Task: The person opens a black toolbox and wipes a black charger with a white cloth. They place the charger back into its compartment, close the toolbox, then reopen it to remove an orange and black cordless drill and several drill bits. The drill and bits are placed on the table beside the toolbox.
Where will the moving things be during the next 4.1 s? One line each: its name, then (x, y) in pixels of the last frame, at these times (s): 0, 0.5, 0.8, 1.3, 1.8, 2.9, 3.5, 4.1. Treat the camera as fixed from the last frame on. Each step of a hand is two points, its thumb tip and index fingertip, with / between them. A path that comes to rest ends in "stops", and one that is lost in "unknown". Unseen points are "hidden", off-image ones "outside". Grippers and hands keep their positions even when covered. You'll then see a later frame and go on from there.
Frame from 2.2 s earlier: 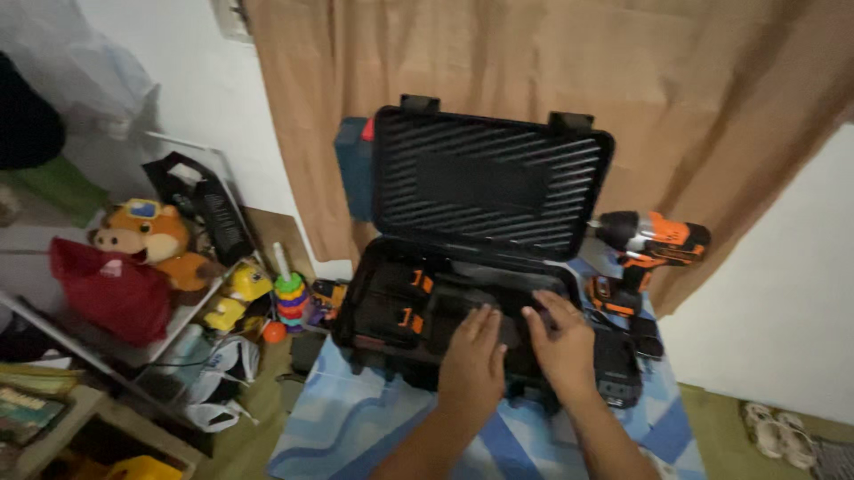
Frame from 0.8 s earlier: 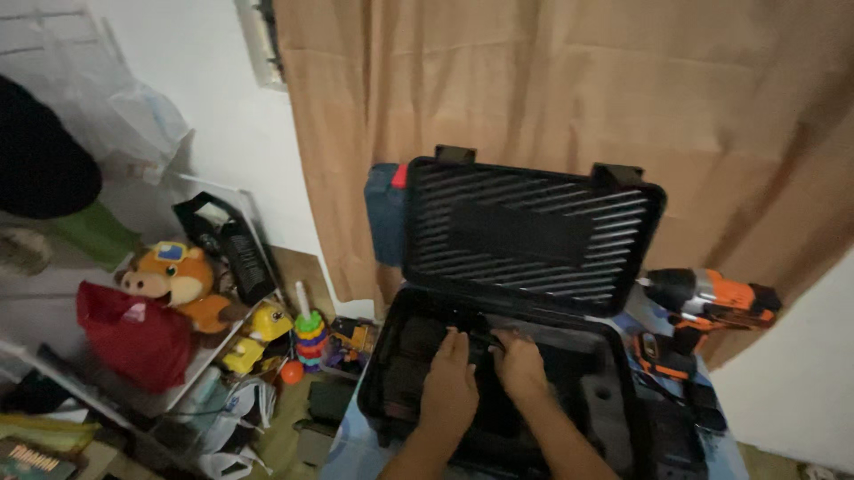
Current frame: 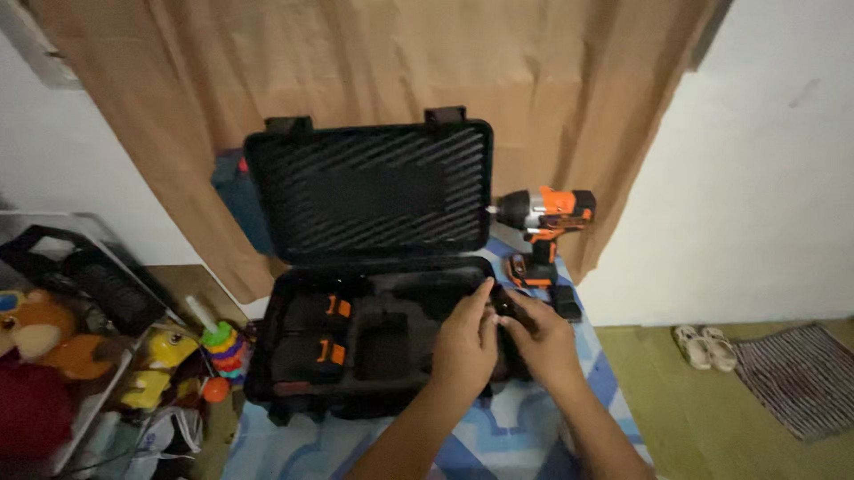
black impact socket: (499, 301) (537, 381) (535, 386) (531, 381) hidden hidden hidden hidden
black impact socket: hidden hidden hidden hidden hidden (358, 286) (390, 261) (572, 354)
left hand: (496, 317)/(490, 285) (534, 384)/(538, 370) (530, 390)/(537, 376) (525, 394)/(531, 373) (456, 341)/(457, 323) (345, 288)/(351, 279) (387, 268)/(390, 251) (558, 366)/(562, 344)
right hand: (504, 322)/(512, 293) (537, 401)/(539, 376) (534, 403)/(535, 381) (532, 401)/(533, 375) (475, 350)/(484, 328) (356, 290)/(355, 276) (398, 269)/(400, 252) (575, 365)/(576, 339)

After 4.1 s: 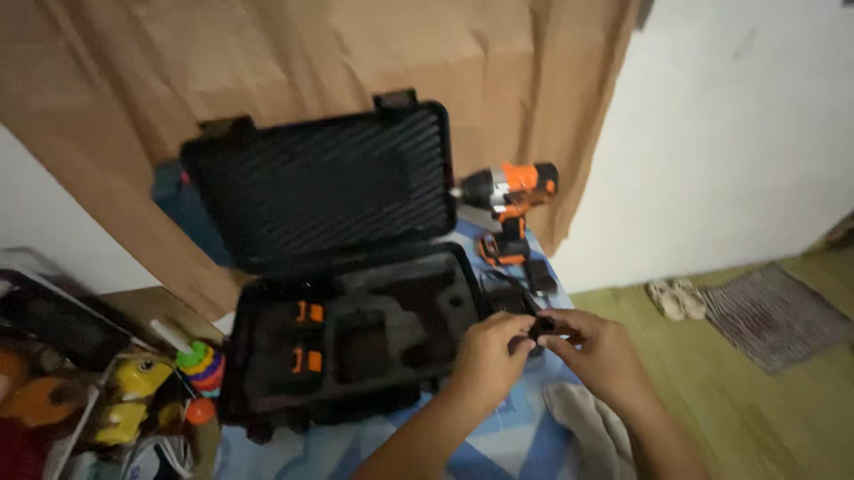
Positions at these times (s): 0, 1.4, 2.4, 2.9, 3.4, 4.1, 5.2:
black impact socket: (539, 328) (523, 356) hidden hidden hidden hidden hidden
black impact socket: hidden hidden hidden (299, 281) (298, 263) (499, 279) (542, 356)
left hand: (527, 342)/(528, 320) (514, 365)/(514, 344) (283, 284)/(286, 273) (296, 289)/(297, 287) (289, 269)/(291, 262) (505, 295)/(496, 262) (539, 363)/(539, 348)
right hand: (543, 338)/(542, 312) (526, 365)/(530, 332) (317, 261)/(311, 251) (306, 285)/(293, 277) (304, 265)/(294, 252) (513, 292)/(505, 267) (540, 369)/(546, 355)

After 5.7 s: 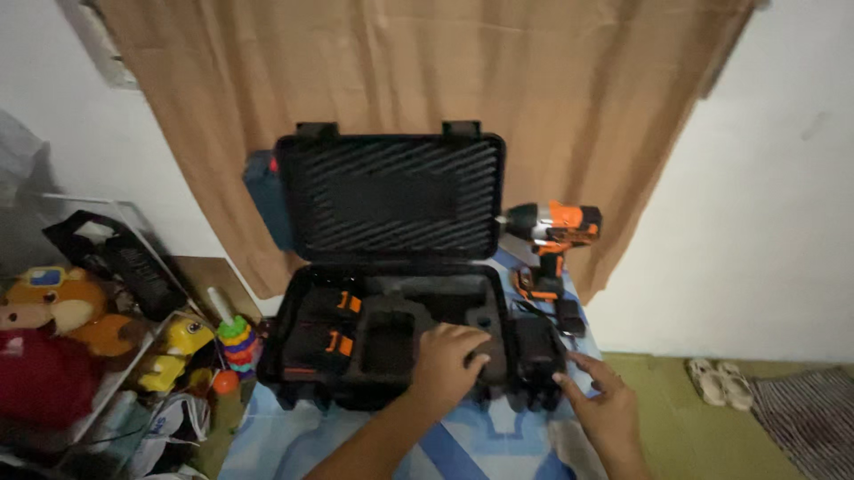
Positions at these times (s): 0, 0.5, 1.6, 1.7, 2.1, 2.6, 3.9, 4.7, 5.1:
black impact socket: hidden hidden (363, 253) (378, 250) (526, 292) (602, 384) (563, 400) hidden hidden
left hand: (486, 359)/(487, 337) (359, 283)/(362, 272) (357, 260)/(360, 250) (374, 265)/(376, 253) (524, 312)/(518, 299) (588, 387)/(588, 383) (514, 354)/(516, 340) (350, 277)/(358, 270) (352, 281)/(353, 280)
right hand: (558, 379)/(571, 354) (399, 285)/(405, 264) (369, 261)/(368, 248) (383, 258)/(385, 243) (528, 307)/(533, 293) (599, 392)/(600, 383) (560, 370)/(566, 341) (390, 286)/(395, 287) (386, 283)/(393, 289)

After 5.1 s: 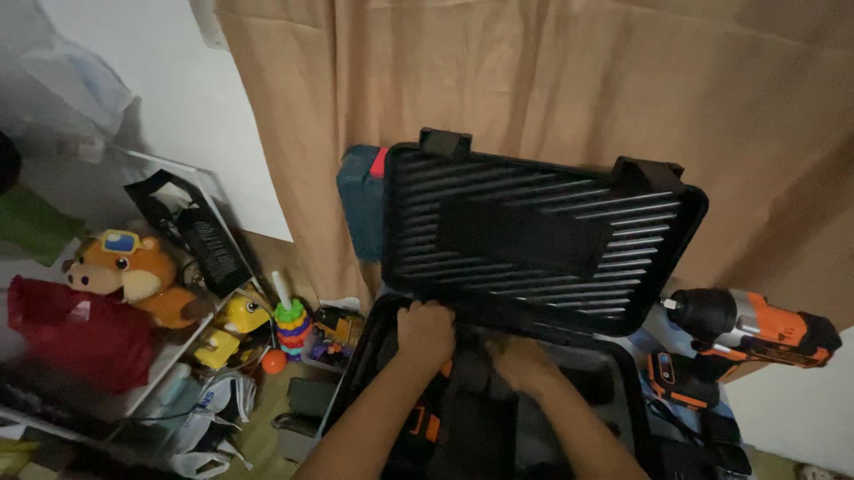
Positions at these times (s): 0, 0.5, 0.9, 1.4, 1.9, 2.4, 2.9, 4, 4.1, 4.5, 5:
black impact socket: hidden hidden (534, 363) (752, 416) outside outside outside stops
black impact socket: hidden hidden hidden hidden hidden hidden hidden hidden hidden (438, 317) (494, 307)
left hand: (446, 328)/(446, 325) (447, 349)/(448, 335) (524, 375)/(519, 364) (765, 453)/(761, 434) outside outside outside (427, 316)/(433, 306) (427, 313)/(433, 307) (427, 313)/(429, 311) (499, 327)/(495, 303)
right hand: (489, 341)/(491, 344) (521, 372)/(510, 369) (542, 366)/(534, 353) (760, 423)/(742, 405) outside outside outside (458, 325)/(456, 308) (450, 324)/(448, 304) (443, 324)/(438, 310) (496, 314)/(500, 291)

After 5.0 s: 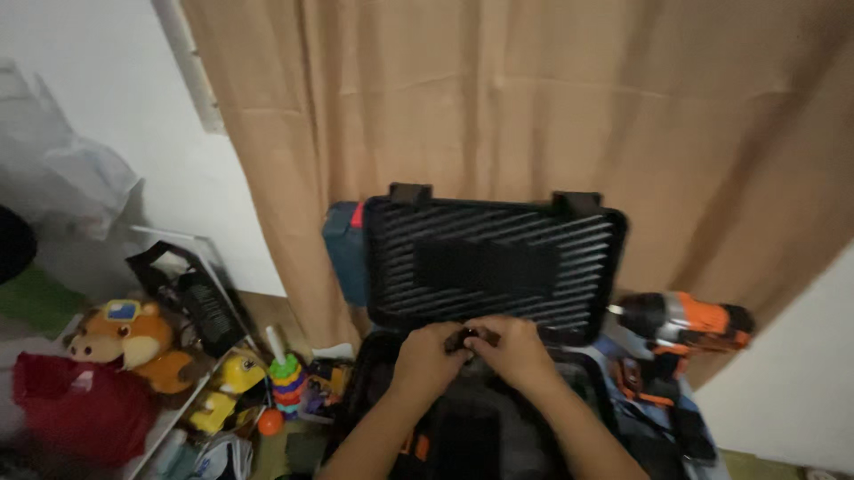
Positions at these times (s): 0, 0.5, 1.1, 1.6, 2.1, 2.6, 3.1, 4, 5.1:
black impact socket: (466, 337) outside outside outside outside hidden hidden hidden hidden
black impact socket: hidden hidden hidden hidden hidden hidden hidden (408, 338) outside
left hand: (471, 353)/(466, 333) outside outside outside outside outside (392, 356)/(392, 342) (406, 348)/(408, 330) outside
right hand: (468, 343)/(470, 322) outside outside outside outside outside (434, 365)/(435, 348) (413, 343)/(412, 329) outside

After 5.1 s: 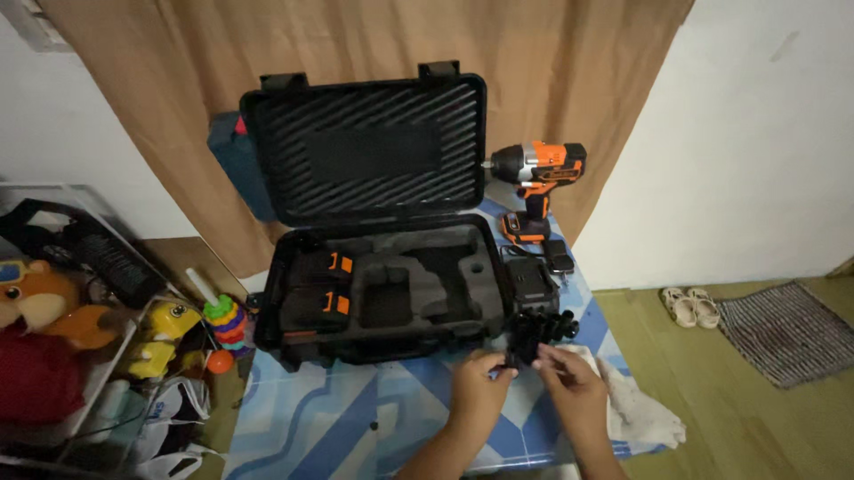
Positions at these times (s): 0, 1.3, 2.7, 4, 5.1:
black impact socket: hidden hidden (298, 243) (459, 291) (533, 365)
left hand: (515, 369)/(510, 354) (499, 364)/(490, 343) (289, 247)/(290, 236) (462, 314)/(451, 281) (527, 382)/(521, 362)
right hand: (538, 364)/(542, 345) (533, 357)/(540, 344) (300, 250)/(295, 239) (480, 309)/(481, 285) (539, 386)/(548, 372)

